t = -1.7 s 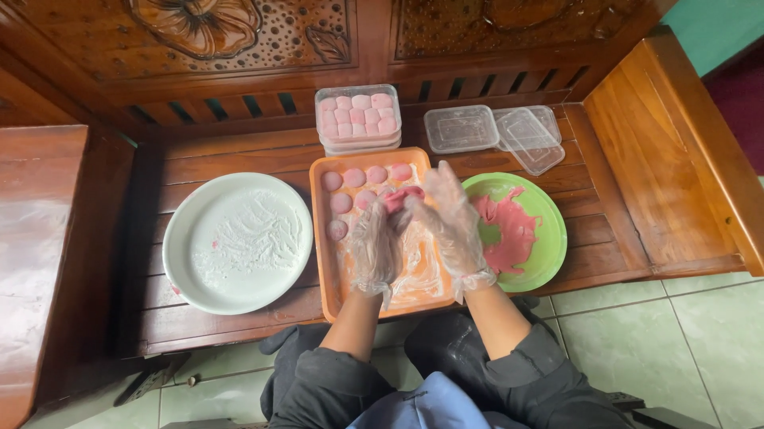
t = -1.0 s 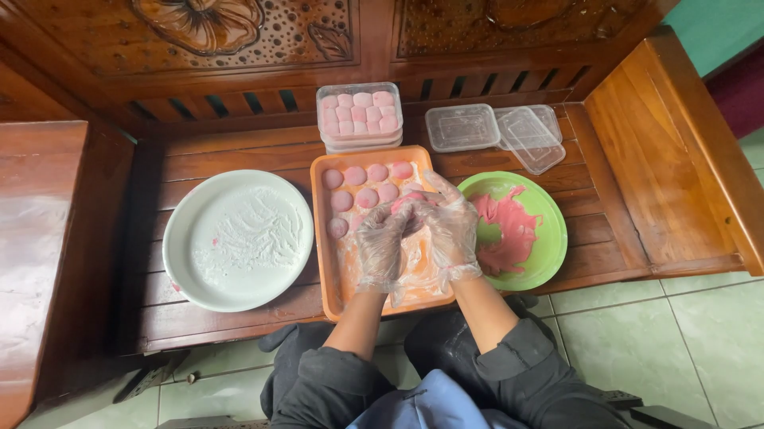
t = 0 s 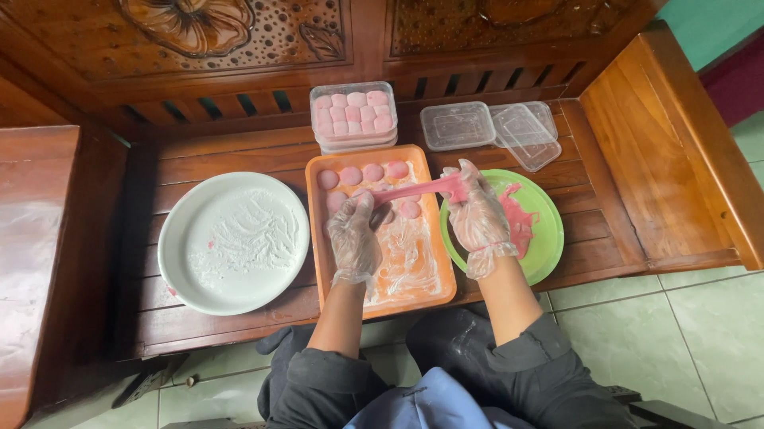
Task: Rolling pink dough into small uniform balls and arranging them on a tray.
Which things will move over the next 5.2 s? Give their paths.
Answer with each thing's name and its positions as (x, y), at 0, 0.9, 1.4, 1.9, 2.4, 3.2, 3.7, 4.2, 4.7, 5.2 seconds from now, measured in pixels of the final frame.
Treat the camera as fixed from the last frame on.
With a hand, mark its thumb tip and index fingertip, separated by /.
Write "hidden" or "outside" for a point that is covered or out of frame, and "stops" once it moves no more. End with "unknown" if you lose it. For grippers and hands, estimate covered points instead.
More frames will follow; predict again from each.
piece of pink dough: (418, 189) (403, 196) (396, 199) (402, 201) (398, 202) (400, 185) (392, 199) (401, 204) stops
left hand: (368, 193)/(370, 197) (416, 209)/(401, 183) (386, 195)/(389, 192) (396, 200)/(396, 195) (386, 194)/(382, 192) (343, 184)/(352, 192) (371, 196)/(373, 195) (405, 203)/(397, 198) (399, 204)/(393, 201) (375, 196)/(372, 202)
right hand: (461, 174)/(463, 165) (450, 177)/(418, 164) (420, 200)/(425, 175) (393, 214)/(407, 179) (411, 206)/(420, 177) (457, 178)/(455, 160) (409, 202)/(412, 183) (384, 210)/(396, 187) (407, 208)/(411, 185) (422, 202)/(433, 177)

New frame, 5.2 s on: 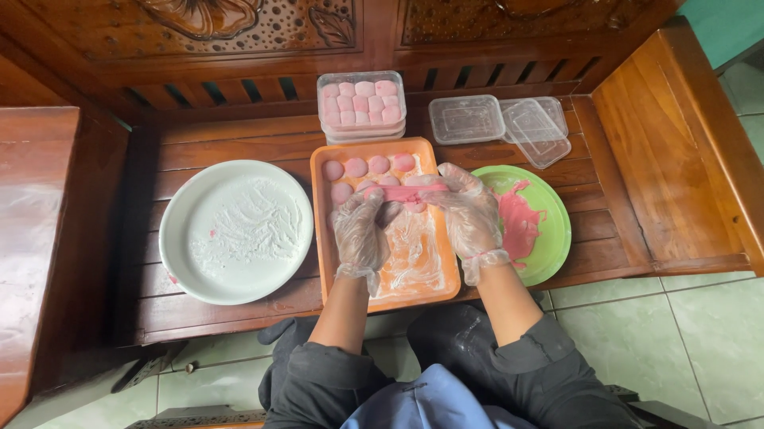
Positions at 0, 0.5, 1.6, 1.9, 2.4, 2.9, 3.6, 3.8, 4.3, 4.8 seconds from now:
left hand: (381, 188)/(378, 194) (354, 186)/(354, 189) (397, 194)/(402, 191) (416, 197)/(401, 195) (391, 191)/(378, 193) (366, 185)/(360, 191) (404, 194)/(402, 196) (418, 199)/(406, 197) (414, 199)/(402, 195) (400, 193)/(391, 190)
right hand: (429, 196)/(442, 170) (449, 182)/(444, 167) (422, 199)/(429, 174) (408, 197)/(416, 169) (418, 206)/(423, 177) (452, 179)/(453, 158) (408, 207)/(424, 166) (395, 208)/(410, 168) (416, 209)/(425, 173) (435, 199)/(442, 166)

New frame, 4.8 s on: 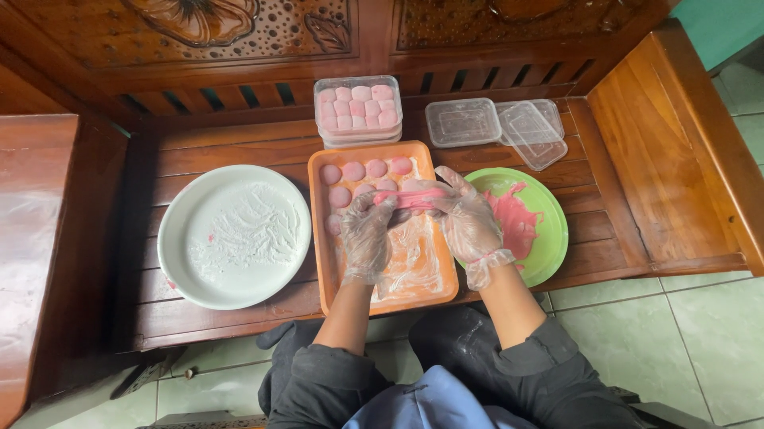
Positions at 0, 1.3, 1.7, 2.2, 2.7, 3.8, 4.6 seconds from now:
left hand: (397, 196)/(388, 194) (395, 192)/(398, 192) (414, 199)/(408, 199) (404, 199)/(396, 197) (374, 192)/(371, 192) (388, 193)/(393, 193) (399, 204)/(392, 203)
right hand: (432, 202)/(439, 169) (424, 204)/(432, 175) (412, 218)/(411, 187) (401, 207)/(410, 182) (426, 198)/(432, 171) (415, 205)/(425, 180) (405, 214)/(411, 183)

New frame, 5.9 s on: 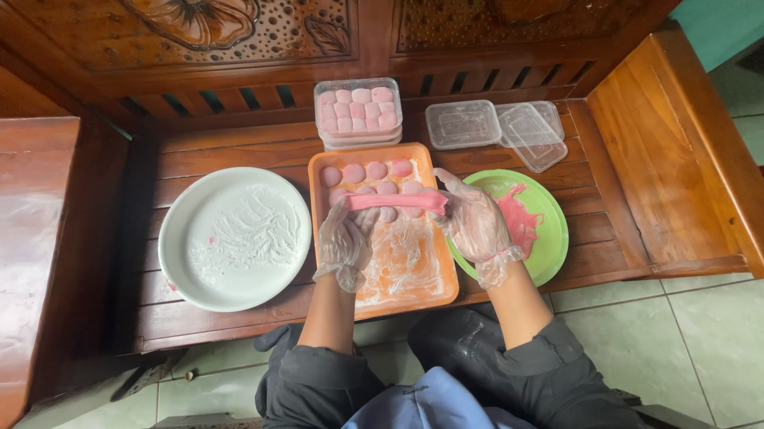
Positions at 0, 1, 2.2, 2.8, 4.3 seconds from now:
piece of pink dough: (399, 201) (403, 206) (396, 202) (397, 194) (421, 205)
left hand: (338, 189)/(352, 200) (414, 206)/(405, 202) (372, 193)/(366, 194) (349, 194)/(345, 199) (416, 213)/(408, 198)
right hand: (454, 189)/(437, 171) (402, 211)/(413, 179) (429, 190)/(431, 169) (445, 205)/(442, 169) (434, 194)/(441, 172)

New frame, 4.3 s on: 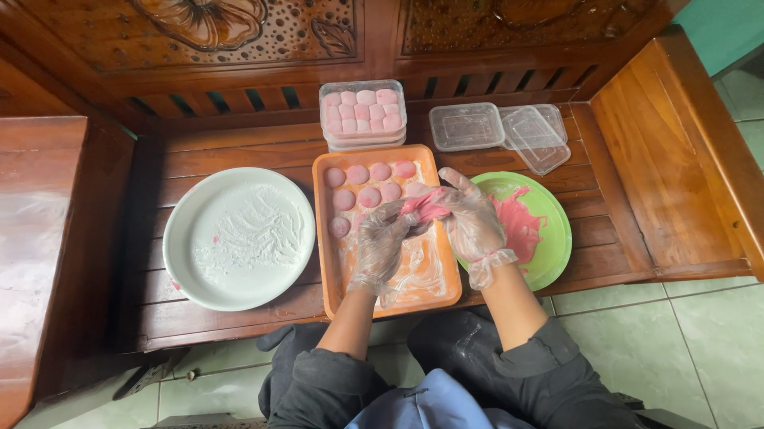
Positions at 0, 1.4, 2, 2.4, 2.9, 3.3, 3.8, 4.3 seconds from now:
piece of pink dough: (424, 206) (411, 203) (408, 209) (401, 208) (402, 205) (402, 200) (412, 205) (407, 211)
left hand: (418, 214)/(411, 199) (404, 203)/(405, 193) (409, 209)/(406, 203) (392, 206)/(391, 202) (365, 197)/(361, 203) (353, 196)/(352, 204) (400, 202)/(401, 203) (416, 209)/(404, 207)
right hand: (437, 195)/(444, 173) (416, 211)/(423, 180) (403, 212)/(408, 191) (402, 221)/(414, 184) (422, 210)/(432, 177) (436, 196)/(437, 172) (419, 217)/(425, 183) (399, 219)/(407, 178)

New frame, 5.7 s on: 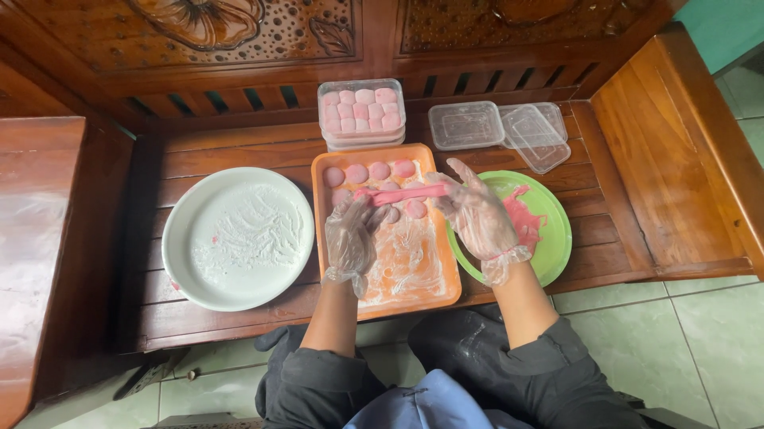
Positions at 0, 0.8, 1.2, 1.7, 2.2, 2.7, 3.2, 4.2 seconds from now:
piece of pink dough: (406, 194) (402, 205) (403, 208) (401, 205) (397, 201) (402, 198) (410, 208) (400, 211)
left hand: (368, 194)/(364, 193) (401, 202)/(404, 198) (412, 205)/(399, 205) (392, 202)/(383, 201) (374, 197)/(364, 196) (372, 195)/(366, 196) (400, 201)/(404, 203) (412, 212)/(403, 206)
right hand: (453, 187)/(450, 162) (414, 218)/(417, 184) (397, 222)/(406, 184) (416, 211)/(425, 180) (430, 199)/(437, 169) (435, 201)/(446, 162) (416, 214)/(427, 166) (409, 209)/(410, 186)

